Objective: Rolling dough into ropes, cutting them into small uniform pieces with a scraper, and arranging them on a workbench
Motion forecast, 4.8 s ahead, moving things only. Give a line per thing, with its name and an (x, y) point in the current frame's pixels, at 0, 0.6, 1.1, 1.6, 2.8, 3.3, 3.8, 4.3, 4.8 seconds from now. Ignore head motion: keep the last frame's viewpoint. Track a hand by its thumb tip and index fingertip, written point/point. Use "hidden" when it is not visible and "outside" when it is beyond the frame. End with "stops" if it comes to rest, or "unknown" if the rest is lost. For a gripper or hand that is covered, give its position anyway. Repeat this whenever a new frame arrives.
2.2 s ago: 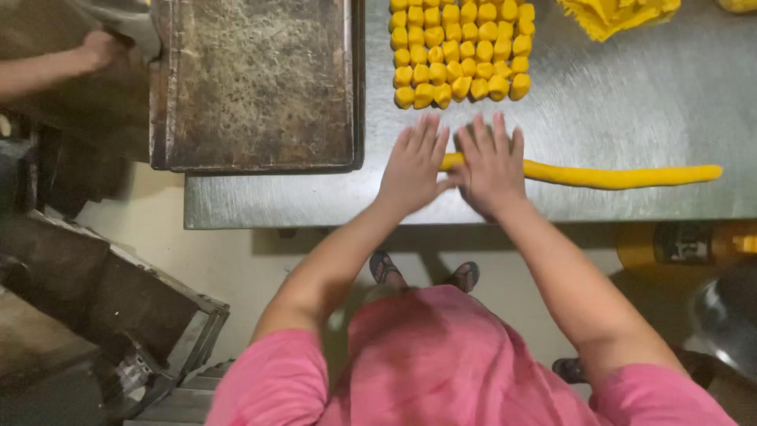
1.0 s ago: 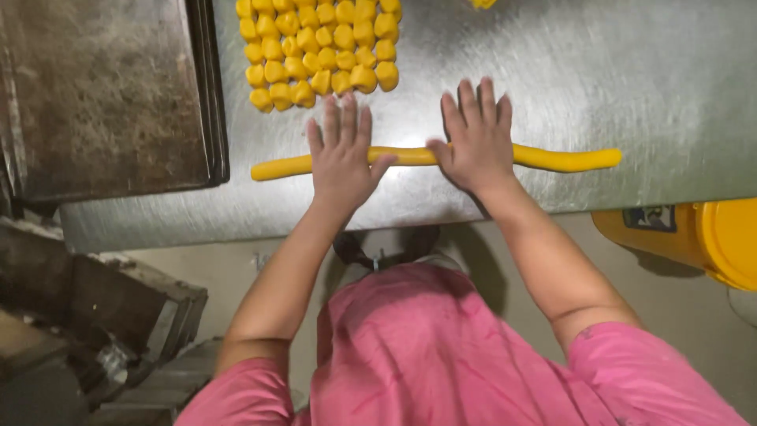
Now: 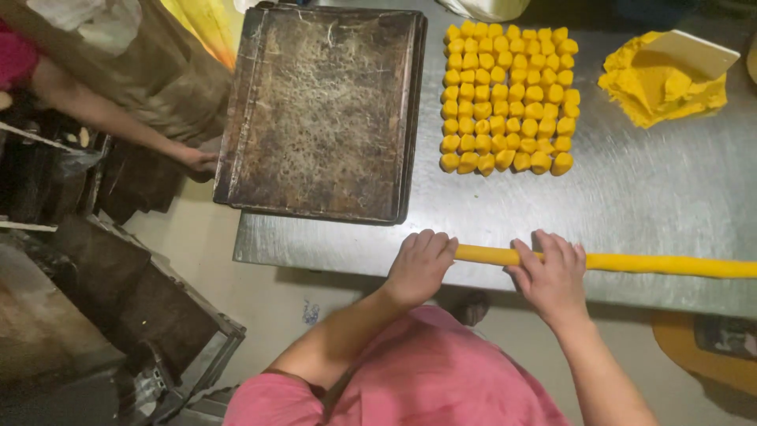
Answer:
yellow dough rope: (603, 262) (607, 258) (568, 245) (477, 247) (566, 243) (566, 243) (597, 248) (631, 254) (655, 260)
white plastic dough scraper: (693, 54) (693, 54) (600, 154) (498, 262) (478, 245) (493, 239) (510, 229) (532, 220) (562, 220)
left hand: (454, 260)/(456, 241) (439, 258)/(427, 233) (440, 246)/(438, 247) (421, 270)/(424, 264) (422, 273)/(421, 244) (446, 267)/(446, 236) (476, 260)/(474, 234) (503, 255)/(509, 242) (520, 258)/(520, 246)
right hand: (507, 267)/(518, 239) (664, 125)/(720, 92) unknown

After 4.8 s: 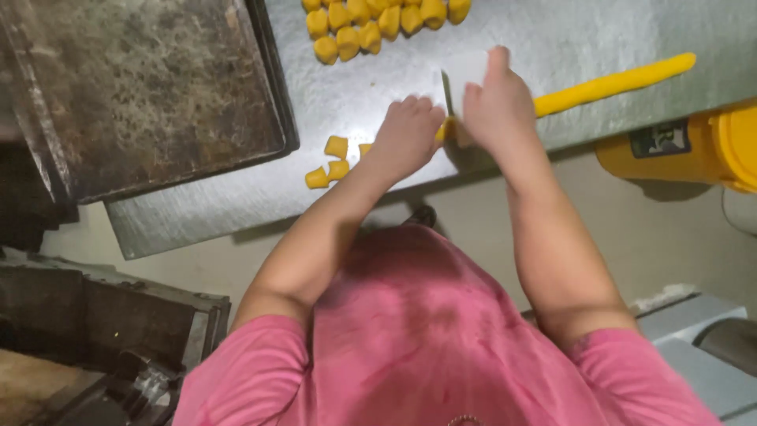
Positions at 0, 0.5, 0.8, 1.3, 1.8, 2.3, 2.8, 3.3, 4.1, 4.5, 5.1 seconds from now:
yellow dough rope: (570, 97) (609, 91) (609, 91) (627, 70) (709, 61) (640, 90) (733, 55) (674, 65) hidden hidden hidden
white plastic dough scraper: (464, 83) (506, 99) (527, 83) (533, 75) (592, 60) (628, 58) (619, 45) (680, 30) outside outside (741, 14)
small yellow dough piece: hidden hidden hidden hidden hidden hidden hidden hidden (691, 68) (652, 17) (500, 12)
small yellow dough piece: hidden hidden hidden hidden hidden hidden hidden hidden hidden (741, 54) (644, 2)
left hand: (434, 144)/(431, 131) (468, 153)/(456, 118) (482, 148)/(470, 115) (516, 132)/(520, 93) (558, 125)/(547, 99) (588, 122)/(578, 89) (619, 107)/(614, 78) (640, 99)/(634, 67) (700, 73)/(686, 61) (672, 21)/outside (508, 23)/outside
right hand: (481, 92)/(493, 73) (522, 94)/(529, 75) (549, 73)/(565, 53) (555, 71)/(572, 54) (639, 46)/(652, 29) (688, 46)/(690, 34) (678, 40)/(684, 28) (748, 7)/outside outside outside (616, 30)/outside

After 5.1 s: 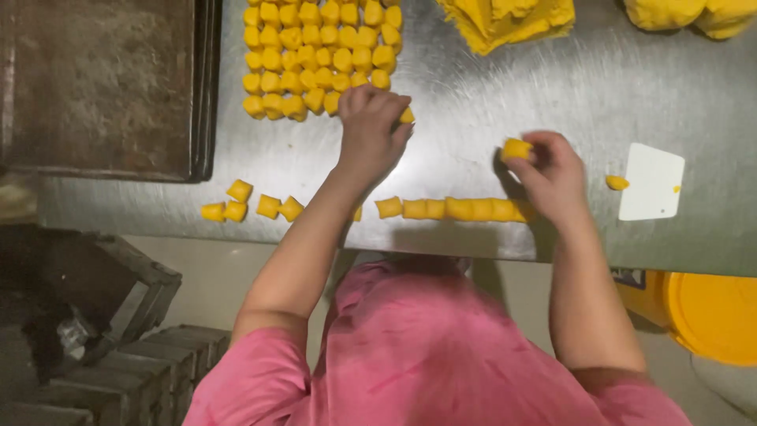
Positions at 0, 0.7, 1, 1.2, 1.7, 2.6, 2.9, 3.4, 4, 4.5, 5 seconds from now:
white plastic dough scraper: (652, 182) (652, 182) (652, 182) (652, 182) (652, 182) (652, 182) (652, 182) (652, 182) (654, 160) (646, 180) (509, 208)
small yellow dough piece: (516, 150) (399, 80) (409, 83) (409, 83) hidden hidden hidden hidden hidden hidden hidden
small yellow dough piece: hidden hidden hidden (523, 203) (482, 114) (409, 42) (409, 42) (409, 42) hidden hidden hidden
small yellow dough piece: hidden hidden hidden hidden (506, 206) (505, 205) (506, 209) (443, 119) (415, 102) stops
left hand: (408, 127)/(405, 105) (406, 118)/(399, 85) (470, 202)/(467, 164) (493, 225)/(492, 192) (423, 77)/(421, 52) (466, 218)/(469, 182) (477, 223)/(464, 173) (396, 180)/(384, 145) (459, 233)/(466, 194) (498, 224)/(490, 198) (490, 217)/(487, 187)
right hand: (506, 162)/(523, 138) (425, 90)/(417, 76) (538, 203)/(534, 174) (515, 221)/(524, 193) (481, 121)/(485, 99) (500, 213)/(505, 184) (497, 200)/(501, 171) (437, 132)/(442, 107) (646, 164)/(691, 162) (654, 186)/(682, 177) (524, 210)/(539, 212)

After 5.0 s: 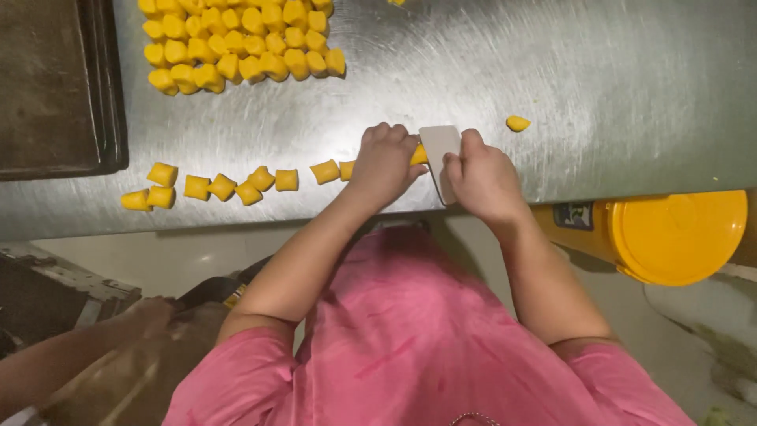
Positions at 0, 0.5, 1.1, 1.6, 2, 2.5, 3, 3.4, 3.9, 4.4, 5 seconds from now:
white plastic dough scraper: (441, 160) (476, 121) (501, 114) (501, 114) (501, 114) (501, 114) (501, 114) (501, 114) (490, 124) (623, 135) (393, 145)
small yellow dough piece: (325, 172) (325, 172) (325, 172) (325, 172) (325, 172) (314, 153) outside hidden hidden hidden hidden
small yellow dough piece: (347, 170) (347, 170) (347, 170) (347, 170) (347, 170) (371, 64) outside hidden hidden hidden hidden
small yellow dough piece: (418, 154) (399, 140) (320, 144) (331, 23) hidden hidden hidden hidden hidden hidden hidden
small yellow dough piece: hidden hidden (380, 158) (380, 17) (342, 9) (342, 9) hidden hidden hidden hidden hidden
tiny yellow dough scrap: (517, 123) (517, 123) (517, 123) (517, 123) (517, 123) (517, 123) (517, 123) (517, 123) (433, 147) hidden hidden
left hand: (423, 170)/(417, 140) (402, 151)/(397, 130) (329, 147)/(306, 124) (335, 34)/(332, 33) (303, 82)/(299, 45) (312, 163)/(313, 119) outside outside (429, 140)/(431, 125) (540, 138)/(540, 117) (392, 163)/(379, 137)
right hand: (450, 156)/(466, 157) (473, 118)/(488, 111) (376, 163)/(376, 144) (371, 27)/(373, 3) (338, 6)/outside (361, 72)/(364, 39) outside (433, 41)/(433, 21) (480, 139)/(534, 103) (625, 136)/(641, 135) (409, 139)/(416, 136)

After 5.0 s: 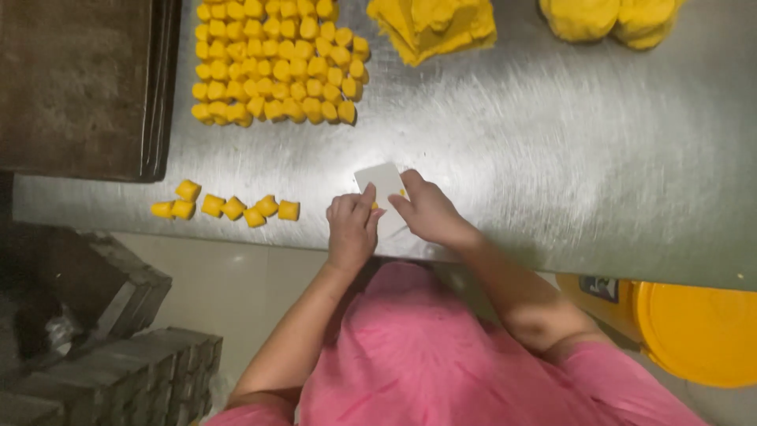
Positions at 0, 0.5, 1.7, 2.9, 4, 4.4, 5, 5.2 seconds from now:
white plastic dough scraper: (383, 195) (502, 15) (431, 27) (599, 137) stops
medium yellow dough mound: (432, 24) (445, 0) outside (517, 43) (475, 31) stops
palm-sized yellow dough chunk: hidden hidden (438, 68) (486, 116) stops
small yellow dough piece: (266, 206) (266, 206) (266, 206) (266, 206) (266, 206) (264, 202) (315, 21) hidden
small yellow dough piece: (289, 211) (289, 211) (289, 211) (289, 211) (289, 211) (293, 196) (368, 16) (362, 20)
left hand: (382, 210)/(373, 186) outside (421, 49)/(385, 27) (529, 34)/outside (315, 234)/(302, 211) (252, 207)/(253, 184) (324, 29)/(317, 1) (349, 17)/(353, 9)
right hand: (395, 193)/(405, 191) (510, 24)/(526, 15) (439, 48)/(449, 36) (614, 138)/(637, 131) (369, 141)/(372, 121) (270, 202)/(279, 183) (352, 25)/(362, 4) (353, 23)/(357, 6)

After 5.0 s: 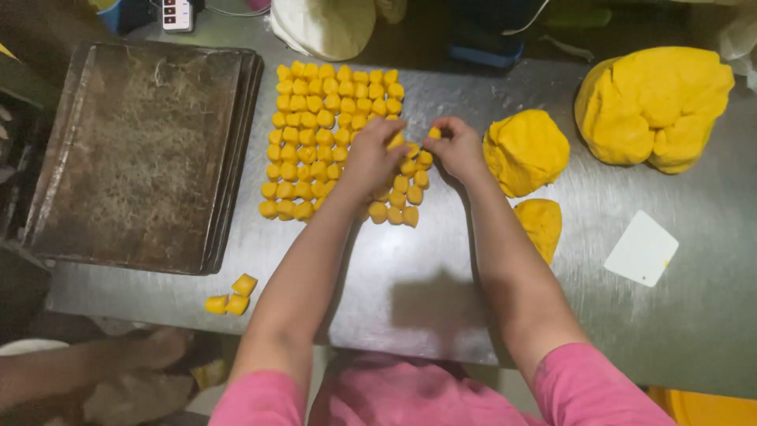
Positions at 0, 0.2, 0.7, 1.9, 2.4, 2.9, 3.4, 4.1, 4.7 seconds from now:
tapered yellow dough piece: (216, 304) (216, 304) (216, 304) (216, 304) (216, 304) (216, 304) (216, 304) (216, 304) (240, 274)
small yellow dough piece: (238, 304) (238, 304) (238, 304) (238, 304) (238, 304) (238, 304) (238, 304) (238, 304) (347, 214)
small yellow dough piece: (245, 284) (245, 284) (245, 284) (245, 284) (245, 284) (260, 254) hidden hidden hidden
small yellow dough piece: (273, 295) (273, 295) (273, 295) (273, 295) (273, 295) (365, 230) (433, 89) hidden hidden
small yellow dough piece: (316, 311) (316, 311) (316, 311) (424, 122) hidden hidden hidden hidden hidden
left hand: (408, 150)/(404, 128) (420, 134)/(422, 127) (332, 197)/(328, 193) (428, 109)/(426, 103) (241, 261)/(246, 239) (273, 260)/(268, 236) (428, 89)/(422, 82) unknown
right hand: (422, 141)/(433, 125) (425, 140)/(427, 126) (371, 245)/(365, 232) (427, 109)/(423, 98) (308, 277)/(308, 260) (348, 244)/(358, 213) (425, 93)/(434, 78) (364, 208)/(362, 190) (339, 224)/(340, 195)

